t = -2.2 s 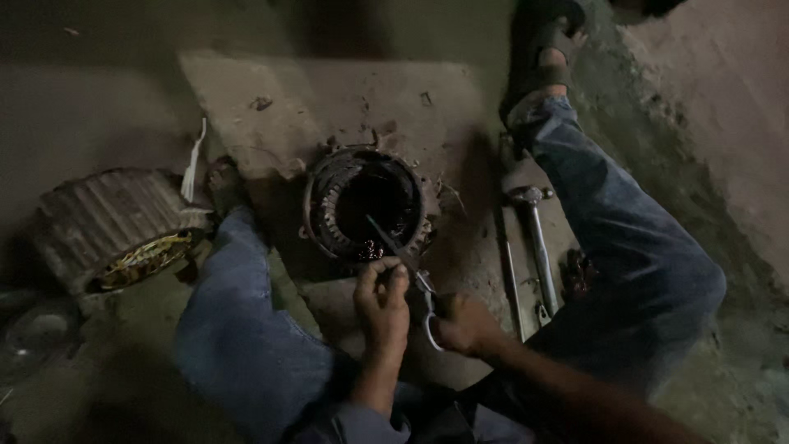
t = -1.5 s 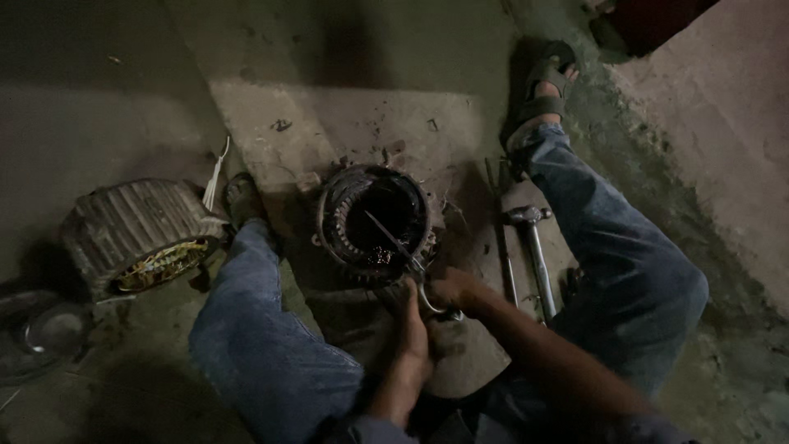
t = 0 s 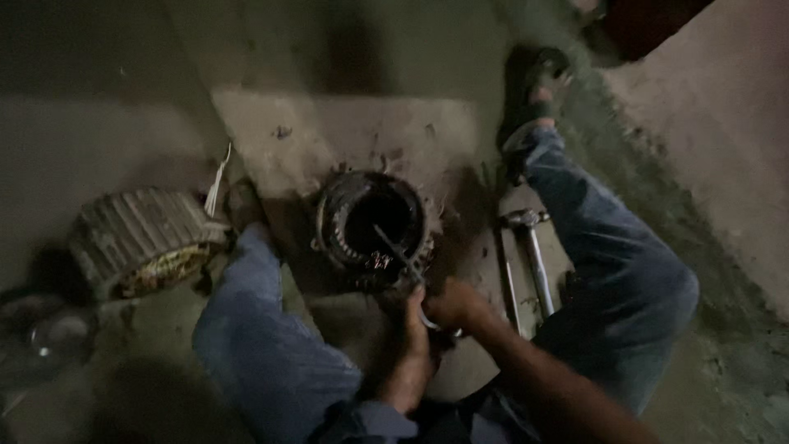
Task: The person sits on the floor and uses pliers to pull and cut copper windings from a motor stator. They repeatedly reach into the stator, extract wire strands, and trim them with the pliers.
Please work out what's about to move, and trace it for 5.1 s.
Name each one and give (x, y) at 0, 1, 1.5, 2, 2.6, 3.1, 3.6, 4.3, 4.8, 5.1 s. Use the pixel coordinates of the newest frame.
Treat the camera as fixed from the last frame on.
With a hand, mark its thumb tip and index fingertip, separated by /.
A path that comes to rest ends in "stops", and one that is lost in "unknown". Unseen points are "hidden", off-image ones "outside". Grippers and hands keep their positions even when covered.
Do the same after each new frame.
large metal scissors: (412, 268) (408, 266) (474, 258) (480, 259) stops
left hand: (419, 291)/(440, 298) (421, 287)/(447, 295) (409, 260)/(391, 239) (392, 271)/(387, 233) (401, 256)/(377, 231) (406, 232)/(388, 224) (406, 212)/(386, 220) (363, 232)/(357, 234) (292, 241)/(290, 240) (334, 248)/(304, 249)
right hand: (426, 302)/(445, 316) (428, 304)/(441, 311) (477, 294)/(483, 300) (460, 278)/(469, 273) (427, 269)/(446, 240) (408, 268)/(427, 227) (416, 255)/(420, 229) (398, 261)/(421, 225) (423, 258)/(427, 223) (408, 256)/(442, 234)

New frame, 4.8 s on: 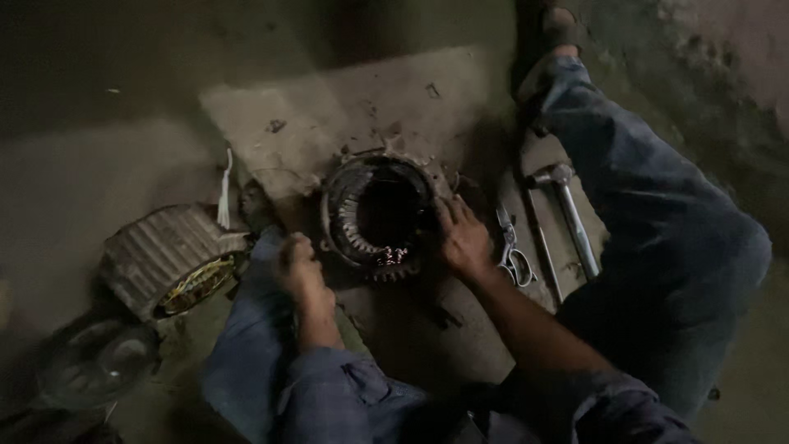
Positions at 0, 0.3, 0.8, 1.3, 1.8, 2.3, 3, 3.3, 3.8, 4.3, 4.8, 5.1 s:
round motor stator with dark windings: (382, 212) (383, 211) (382, 210) (391, 191) (396, 184) (396, 182) stops
large metal scissors: (508, 237) (508, 237) (508, 237) (508, 237) (508, 237) (508, 237) (508, 237) (508, 237) (501, 225) (488, 219) (478, 219) (478, 219)
long thin metal rod: (542, 247) (542, 247) (542, 247) (542, 247) (542, 247) (542, 247) (542, 247) (542, 247) (542, 247) (542, 247) (542, 247) (535, 270)
small wooden block: hidden hidden hidden (321, 225) (321, 225) (328, 224) (342, 237) (344, 235) (346, 233) hidden hidden hidden
left hand: (303, 239)/(302, 237) (348, 237)/(321, 241) (355, 234)/(322, 239) (401, 246)/(378, 250) (400, 249)/(378, 248) (341, 216)/(318, 214) (360, 235)/(340, 235) (402, 204)/(389, 193) (420, 206)/(417, 208) (396, 189)/(397, 188) (332, 188)/(335, 186) (320, 204)/(324, 201)
right hand: (443, 233)/(442, 194) (425, 235)/(461, 202) (413, 236)/(435, 226) (435, 171)/(432, 157) (469, 180)/(483, 167) (453, 200)/(462, 178) (457, 185)/(460, 159) (502, 219)/(515, 213) (496, 242)/(508, 235) (487, 246)/(498, 238) (540, 227)/(557, 219) (526, 228)/(540, 219)

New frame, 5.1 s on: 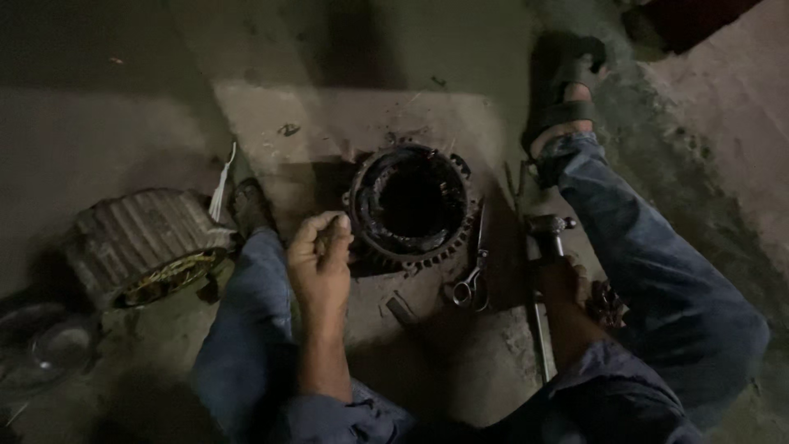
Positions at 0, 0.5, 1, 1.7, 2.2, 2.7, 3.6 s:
ball-peen hammer with metal handle: (557, 264) (518, 277) (470, 288) (471, 254) (471, 274) (465, 266) (487, 261)
long thin metal rod: (539, 314) (520, 323) (515, 316) (511, 308) (511, 308) hidden hidden
left hand: (343, 218)/(344, 215) (352, 213)/(353, 213) (353, 208)/(354, 205) (349, 215)/(349, 214) (351, 212)/(353, 212) (353, 210)/(357, 210) (403, 235)/(397, 229)
right hand: (510, 274)/(523, 268) (507, 271)/(520, 264) (460, 281)/(464, 265) (462, 272)/(463, 258) (458, 289)/(459, 268) (463, 292)/(469, 269) (486, 275)/(491, 277)

